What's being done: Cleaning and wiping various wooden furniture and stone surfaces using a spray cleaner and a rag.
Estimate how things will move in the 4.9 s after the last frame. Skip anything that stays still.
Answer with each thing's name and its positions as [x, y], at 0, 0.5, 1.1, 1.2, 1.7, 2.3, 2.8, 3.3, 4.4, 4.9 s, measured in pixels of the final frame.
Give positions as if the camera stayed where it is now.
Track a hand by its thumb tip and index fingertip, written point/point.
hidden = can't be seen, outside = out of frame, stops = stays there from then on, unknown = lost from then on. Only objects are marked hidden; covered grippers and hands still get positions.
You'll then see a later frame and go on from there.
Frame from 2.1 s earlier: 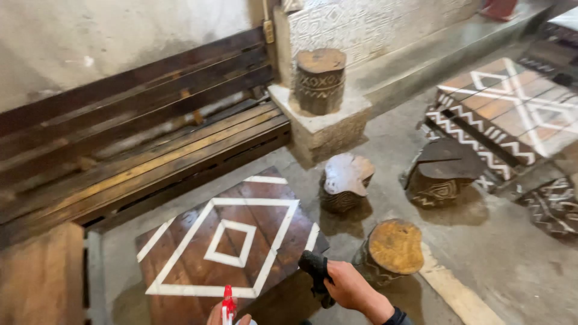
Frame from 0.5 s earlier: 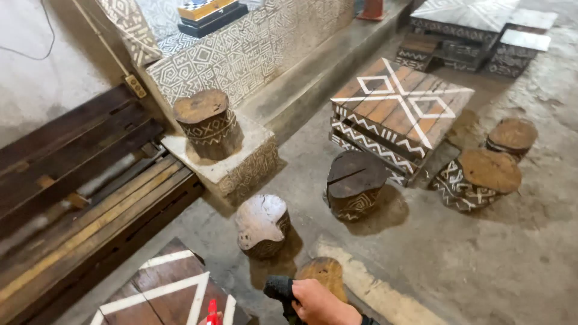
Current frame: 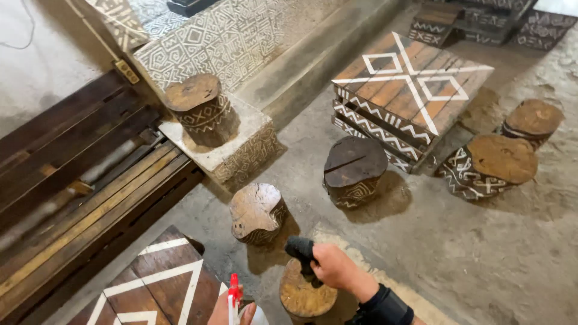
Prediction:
white spray bottle with red trigger: hidden [241, 277] [303, 240] [310, 232] [310, 169] [256, 125] [239, 80] [232, 61] [224, 54] [230, 60]
green and dark gray rag: [303, 255] [308, 226] [343, 165] [346, 154] [343, 130] [290, 84] [275, 71] [262, 53] [250, 36] [253, 33]
right hand: [312, 264]/[305, 258] [318, 230]/[317, 227] [353, 167]/[333, 162] [357, 159]/[337, 151] [352, 130]/[338, 124] [297, 85]/[285, 77] [280, 69]/[279, 68] [268, 51]/[266, 50] [253, 33]/[252, 33] [257, 29]/[257, 29]

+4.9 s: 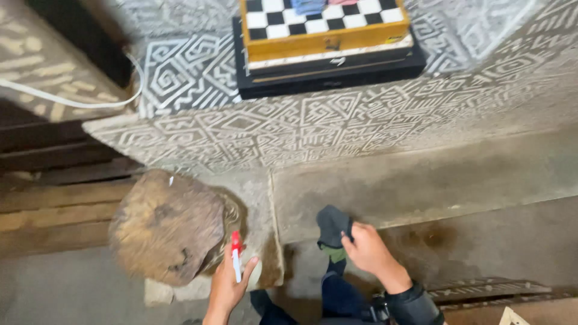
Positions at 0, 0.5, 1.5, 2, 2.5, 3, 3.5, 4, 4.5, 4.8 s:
white spray bottle with red trigger: [241, 262] [262, 237] [250, 237] [250, 228] [264, 221] [301, 236] [320, 246] [340, 225] [364, 209] [369, 217]
green and dark gray rag: [333, 230] [339, 202] [308, 215] [308, 217] [321, 230] [337, 226] [356, 226] [376, 224] [386, 219] [396, 216]
left hand: [256, 259]/[238, 243] [269, 236]/[251, 230] [261, 256]/[239, 240] [260, 243]/[237, 235] [261, 227]/[256, 218] [298, 235]/[296, 229] [327, 249]/[317, 247] [349, 230]/[336, 224] [374, 216]/[359, 211] [378, 226]/[362, 219]
right hand: [346, 232]/[348, 229] [348, 208]/[346, 204] [313, 221]/[313, 218] [312, 222]/[312, 218] [326, 236]/[327, 235] [342, 230]/[342, 226] [362, 230]/[363, 230] [382, 228]/[384, 228] [392, 223]/[392, 221] [402, 223]/[400, 219]

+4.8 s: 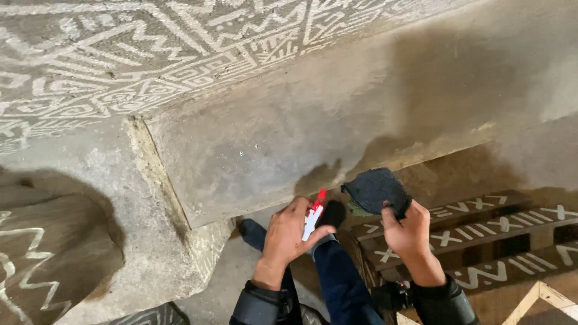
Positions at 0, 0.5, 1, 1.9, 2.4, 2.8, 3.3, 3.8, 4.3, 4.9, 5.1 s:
white spray bottle with red trigger: [314, 218] [296, 244] [254, 231] [191, 249] [124, 260] [113, 264] [115, 259] stops
green and dark gray rag: [376, 191] [378, 189] [360, 193] [324, 198] [297, 205] [256, 212] [218, 214] [239, 260] [237, 237] [231, 229] [232, 219]
left hand: [335, 229]/[307, 208] [315, 253]/[294, 233] [263, 217]/[245, 214] [190, 245]/[166, 239] [124, 260]/[87, 268] [129, 273]/[71, 276] [181, 316]/[175, 290] [221, 286]/[213, 270] [205, 286]/[193, 269] [180, 287]/[186, 267] [178, 261]/[183, 244]
right hand: [385, 205]/[383, 195] [387, 201]/[385, 195] [371, 203]/[371, 198] [333, 207]/[332, 192] [302, 216]/[305, 211] [266, 226]/[260, 209] [262, 253]/[246, 236] [282, 264]/[262, 242] [305, 214]/[266, 209] [306, 211]/[282, 198] [291, 195]/[273, 183]

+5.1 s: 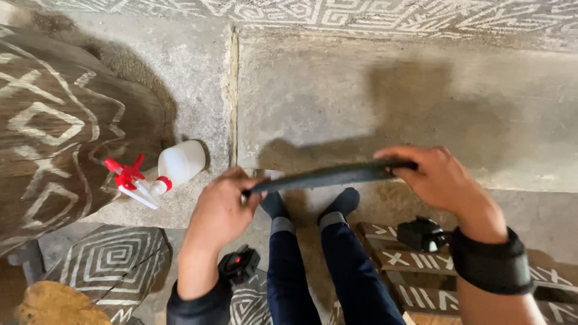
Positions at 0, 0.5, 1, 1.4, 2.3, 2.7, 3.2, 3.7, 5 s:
green and dark gray rag: [327, 176] [306, 130] [304, 139] [296, 141] [287, 70] [322, 135] [349, 121] [354, 63] [388, 138]
left hand: [261, 196]/[269, 182] [293, 173]/[278, 156] [305, 156]/[283, 134] [295, 152]/[273, 137] [285, 80]/[263, 60] [324, 149]/[311, 128] [348, 138]/[337, 116] [354, 76]/[346, 51] [389, 155]/[385, 131]
right hand: [392, 174]/[376, 156] [341, 163]/[341, 152] [309, 152]/[314, 126] [299, 148]/[306, 122] [292, 80]/[290, 56] [326, 150]/[324, 124] [355, 133]/[365, 107] [357, 73]/[370, 45] [396, 146]/[400, 121]

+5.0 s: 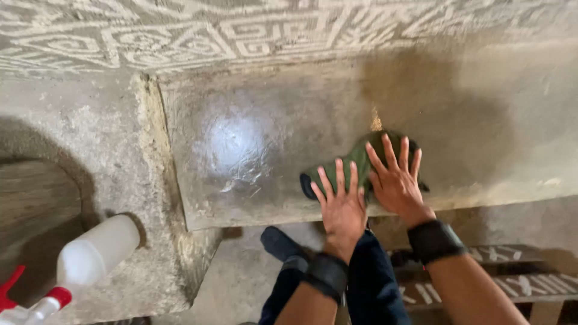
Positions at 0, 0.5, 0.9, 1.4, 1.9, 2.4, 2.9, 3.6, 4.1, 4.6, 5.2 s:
green and dark gray rag: [359, 166] [354, 88] [374, 117] [421, 180] [259, 168] [200, 140] [238, 169] [248, 141] [223, 113] [241, 125] [332, 179]
left hand: [364, 187]/[354, 160] [355, 107]/[348, 77] [378, 140]/[369, 111] [426, 207]/[414, 183] [275, 199]/[253, 184] [212, 161]/[186, 153] [254, 199]/[229, 184] [255, 163]/[236, 140] [227, 127]/[212, 100] [260, 146]/[240, 125] [351, 203]/[331, 180]
right hand: [371, 173]/[370, 144] [366, 97]/[363, 65] [385, 132]/[382, 101] [433, 193]/[421, 170] [269, 182]/[243, 166] [199, 139]/[169, 130] [252, 180]/[227, 162] [263, 147]/[250, 115] [236, 114]/[219, 87] [263, 134]/[239, 107] [354, 193]/[335, 166]

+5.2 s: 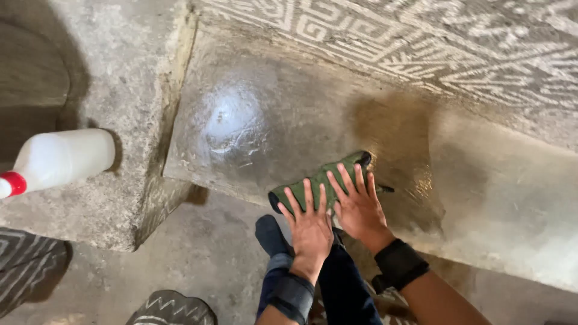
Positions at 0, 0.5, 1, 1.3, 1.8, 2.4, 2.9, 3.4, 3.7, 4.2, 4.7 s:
green and dark gray rag: [322, 182] [361, 207] [398, 165] [408, 123] [415, 134] [429, 232] [458, 195] [478, 134] [482, 135] [472, 214] [475, 244]
left hand: [330, 211]/[321, 183] [361, 233]/[359, 206] [404, 183]/[399, 157] [408, 140]/[410, 113] [414, 158]/[416, 131] [437, 261]/[429, 235] [464, 217]/[458, 192] [479, 150]/[478, 124] [475, 157]/[481, 133] [474, 241]/[476, 216] [481, 268]/[483, 245]
right hand: [336, 203]/[330, 172] [370, 228]/[374, 200] [402, 184]/[419, 152] [411, 142]/[434, 111] [428, 151]/[436, 122] [438, 253]/[437, 226] [456, 215]/[482, 190] [471, 146]/[508, 126] [477, 157]/[503, 133] [476, 238]/[488, 212] [482, 264]/[493, 245]

